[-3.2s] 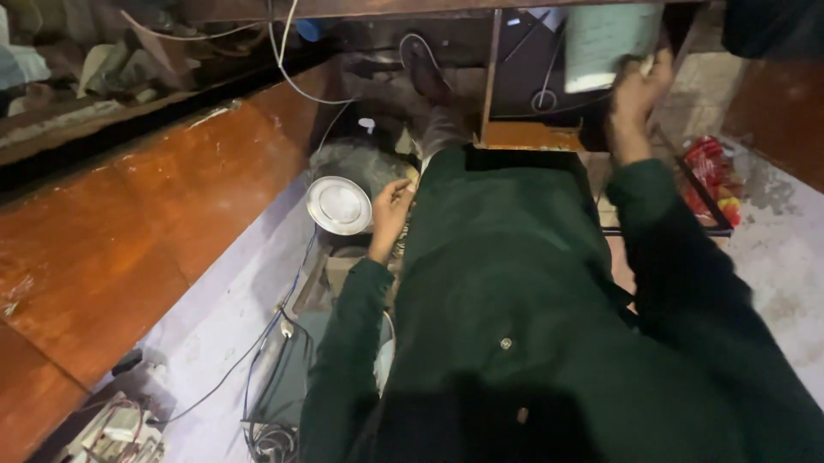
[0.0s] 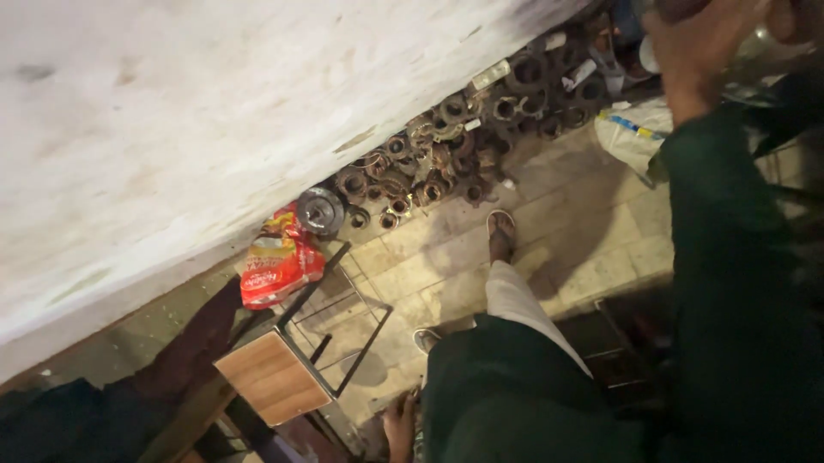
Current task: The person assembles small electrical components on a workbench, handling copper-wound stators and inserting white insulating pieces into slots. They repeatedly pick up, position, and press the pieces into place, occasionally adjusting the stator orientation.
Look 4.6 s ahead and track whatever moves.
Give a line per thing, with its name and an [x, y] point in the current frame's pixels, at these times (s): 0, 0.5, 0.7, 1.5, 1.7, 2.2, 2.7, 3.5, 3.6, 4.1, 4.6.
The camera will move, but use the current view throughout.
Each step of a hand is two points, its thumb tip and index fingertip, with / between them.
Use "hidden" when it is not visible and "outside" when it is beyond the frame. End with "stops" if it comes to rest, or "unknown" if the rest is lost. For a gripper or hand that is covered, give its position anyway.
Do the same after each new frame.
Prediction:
clear plastic jar: hidden [455, 273] [418, 329] [274, 425] [254, 445] [264, 455] outside [299, 448] [287, 443] [300, 405] [340, 412]
maroon jar lid: hidden [501, 287] [369, 302] hidden hidden hidden hidden hidden hidden [273, 415] [377, 407]
small green and white matchbox: hidden hidden hidden hidden hidden hidden [246, 412] [273, 397] stops
left hand: [413, 386]/[412, 380] [387, 271]/[420, 238] [342, 335]/[374, 298] [248, 460]/[257, 411] outside/[234, 428] outside/[250, 443] outside outside/[287, 437] outside/[281, 431] [269, 437]/[291, 398] [322, 432]/[309, 390]

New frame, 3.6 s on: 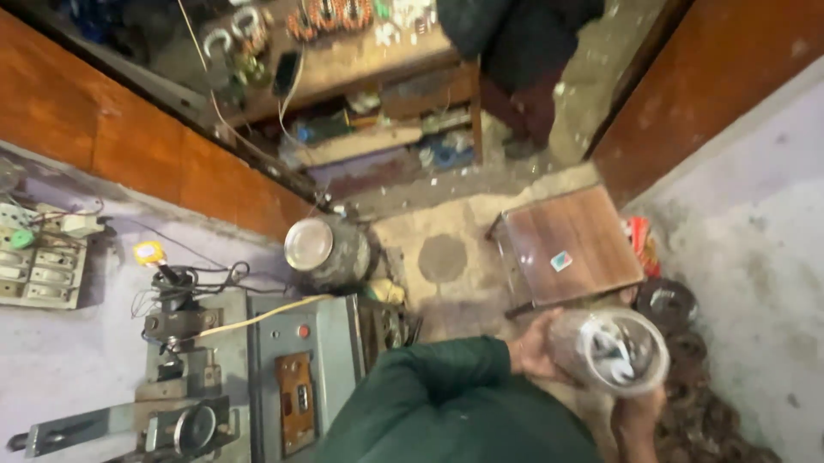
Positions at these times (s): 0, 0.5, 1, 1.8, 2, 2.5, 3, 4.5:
clear plastic jar: [609, 350] [702, 424] outside outside hidden hidden hidden hidden
small green and white matchbox: [560, 261] [560, 261] [560, 261] [560, 261] [560, 261] [560, 261] hidden [356, 72]
left hand: [561, 305]/[608, 334] [646, 353]/[679, 390] [658, 432]/[671, 403] outside/[586, 418] outside/[591, 432] [518, 451]/[493, 417] [421, 318]/[415, 313] [329, 46]/[335, 53]
right hand: [620, 355]/[636, 337] [718, 436]/[778, 421] outside outside unknown

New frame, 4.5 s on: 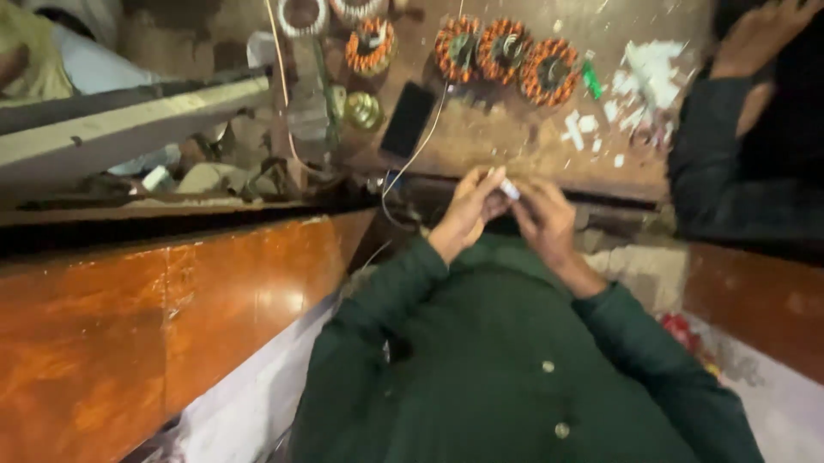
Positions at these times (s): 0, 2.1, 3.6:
left hand: [498, 175]/[498, 175] outside outside
right hand: [513, 200]/[517, 183] [478, 183]/[466, 174] [497, 173]/[485, 164]

